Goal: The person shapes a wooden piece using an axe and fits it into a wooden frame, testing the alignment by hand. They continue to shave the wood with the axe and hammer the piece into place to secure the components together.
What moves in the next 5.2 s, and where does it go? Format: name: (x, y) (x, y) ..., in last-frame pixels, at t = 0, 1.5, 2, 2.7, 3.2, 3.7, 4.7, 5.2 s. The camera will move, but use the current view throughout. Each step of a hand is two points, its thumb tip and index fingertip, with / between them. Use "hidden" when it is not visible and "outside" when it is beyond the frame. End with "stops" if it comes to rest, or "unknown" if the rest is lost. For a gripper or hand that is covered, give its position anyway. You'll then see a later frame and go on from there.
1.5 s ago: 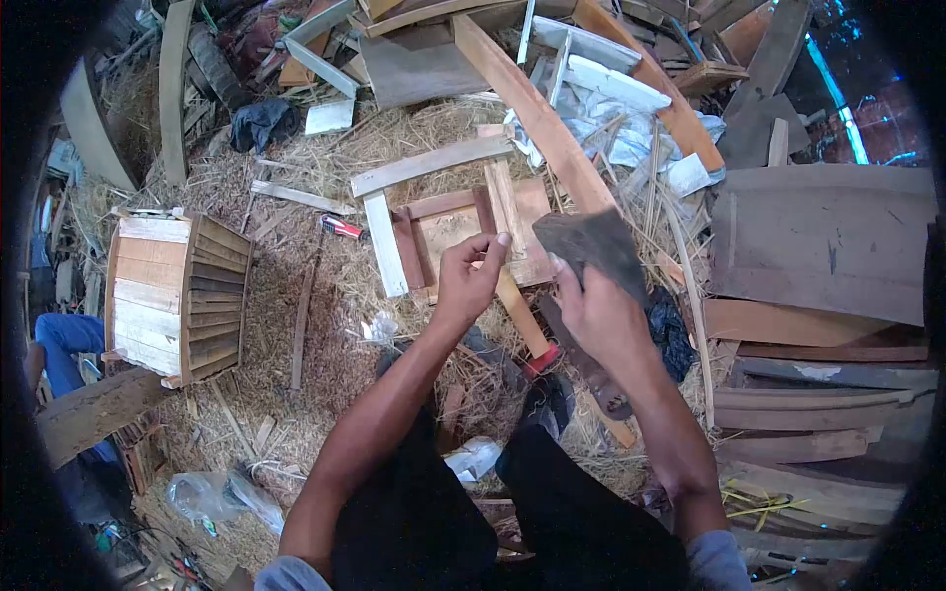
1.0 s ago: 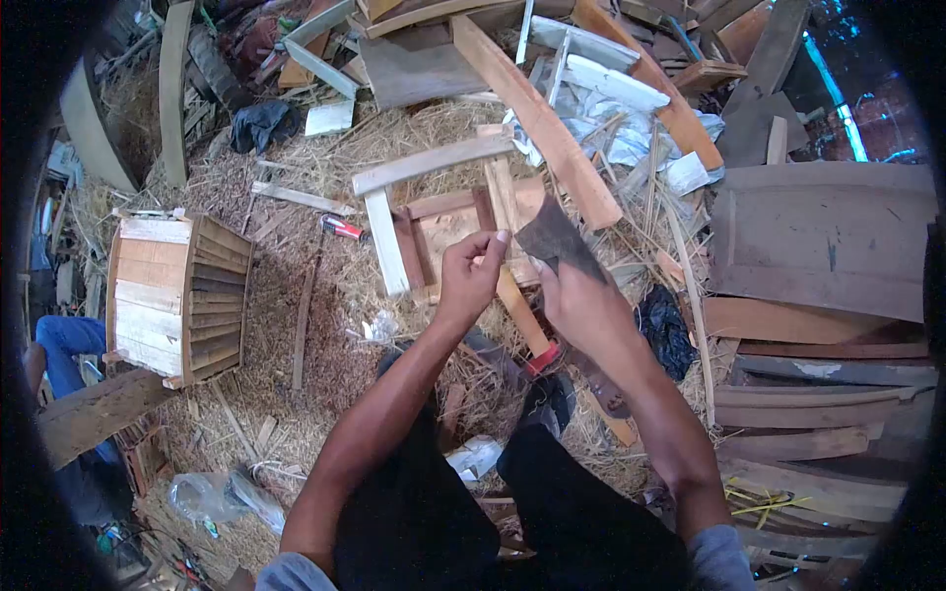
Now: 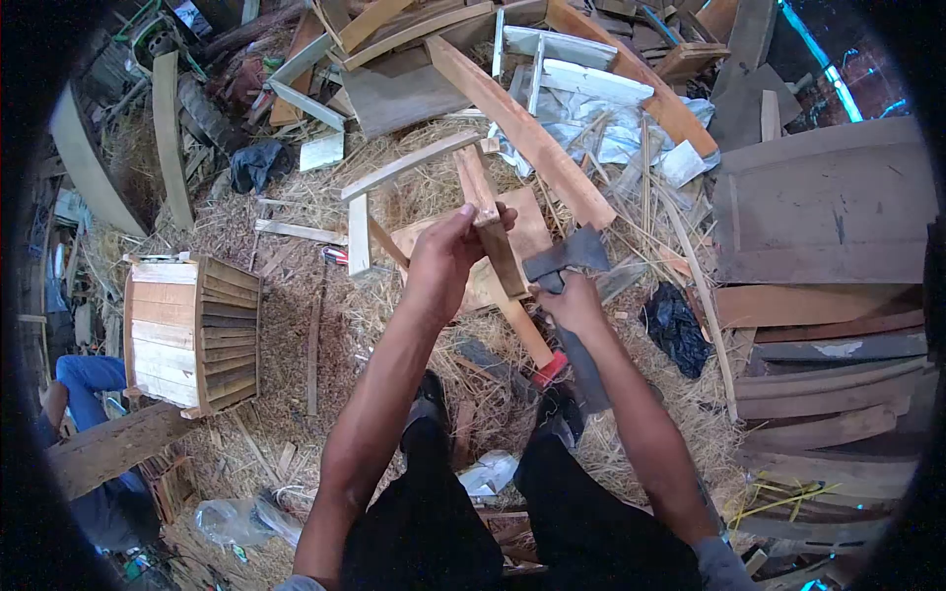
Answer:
axe with dark steel head: (566, 260) hidden hidden hidden hidden (540, 272) stops
wooden frame assembly: (432, 214) (422, 222) (488, 298) (457, 317) (446, 286) (423, 242) (443, 274) (439, 275)
left hand: (466, 203)/(500, 208) (539, 171)/(537, 109) (504, 234)/(507, 170) (543, 231)/(542, 216) (532, 219)/(530, 191) (516, 202)/(497, 170) (508, 232)/(516, 204) (502, 230)/(508, 204)
right hand: (535, 292)/(552, 288) (554, 290)/(520, 284) (566, 262)/(550, 281) (541, 274)/(539, 293) (540, 253)/(523, 268) (505, 235)/(509, 201) (512, 243)/(509, 216) (509, 242)/(507, 216)

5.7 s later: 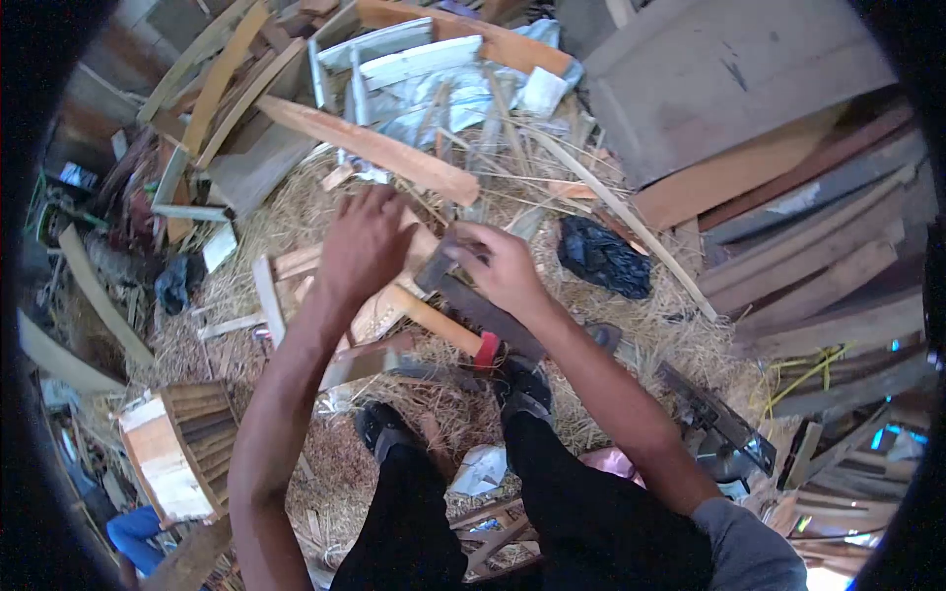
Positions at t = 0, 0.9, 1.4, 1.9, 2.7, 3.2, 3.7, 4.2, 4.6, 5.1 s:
axe with dark steel head: (440, 263) (440, 263) (440, 263) (440, 263) (456, 258) (457, 259) (457, 259) (456, 260) (455, 260) (461, 214)
left hand: (411, 229)/(406, 198) (580, 258)/(580, 248) (586, 235)/(584, 226) (478, 239)/(478, 228) (342, 244)/(342, 236) (346, 249)/(349, 239) stops
right hand: (455, 256)/(460, 224) (603, 253)/(606, 249) (603, 240)/(604, 237) (505, 254)/(507, 240) (452, 304)/(469, 283) stops

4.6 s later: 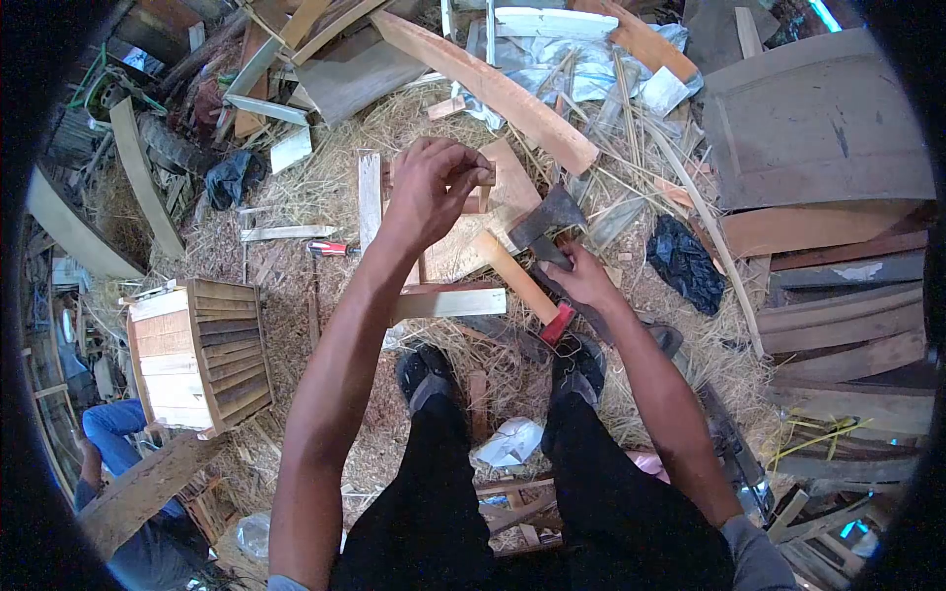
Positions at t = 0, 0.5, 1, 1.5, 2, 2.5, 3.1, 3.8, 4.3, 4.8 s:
axe with dark steel head: (547, 225) (577, 179) (555, 138) (527, 151) (537, 136) (545, 139) (529, 136) stops
right hand: (542, 267)/(559, 251) (561, 233)/(574, 219) (563, 214)/(569, 169) (553, 212)/(550, 174) (552, 205)/(555, 162) (553, 211)/(557, 168) (548, 206)/(547, 163) stops

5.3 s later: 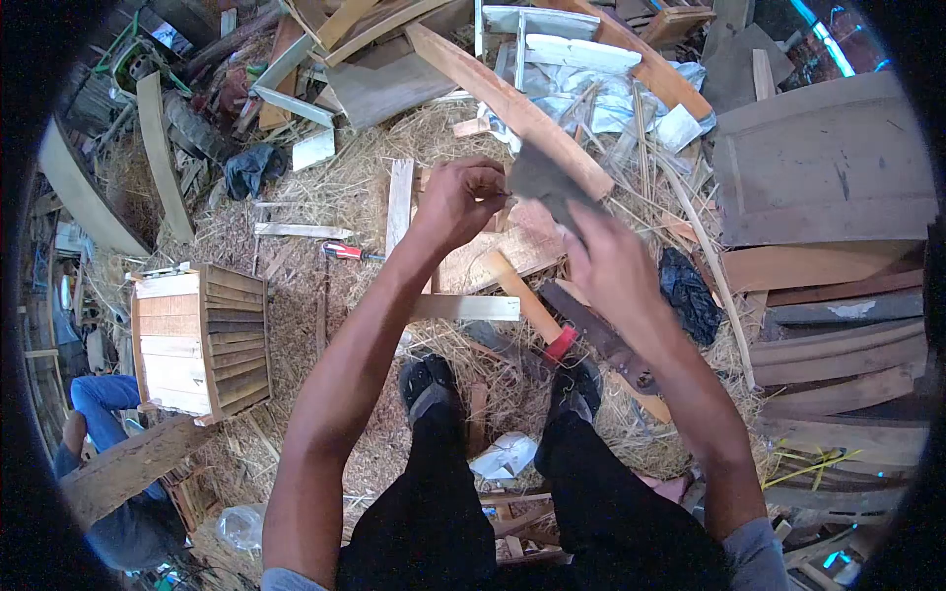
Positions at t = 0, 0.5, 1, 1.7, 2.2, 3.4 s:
axe with dark steel head: (547, 180) (556, 169) (552, 166) (552, 165) (568, 146) (529, 185)
right hand: (571, 237)/(575, 205) (573, 232)/(571, 194) (574, 231)/(571, 192) (578, 230)/(577, 193) (577, 216)/(578, 173) (568, 236)/(566, 206)

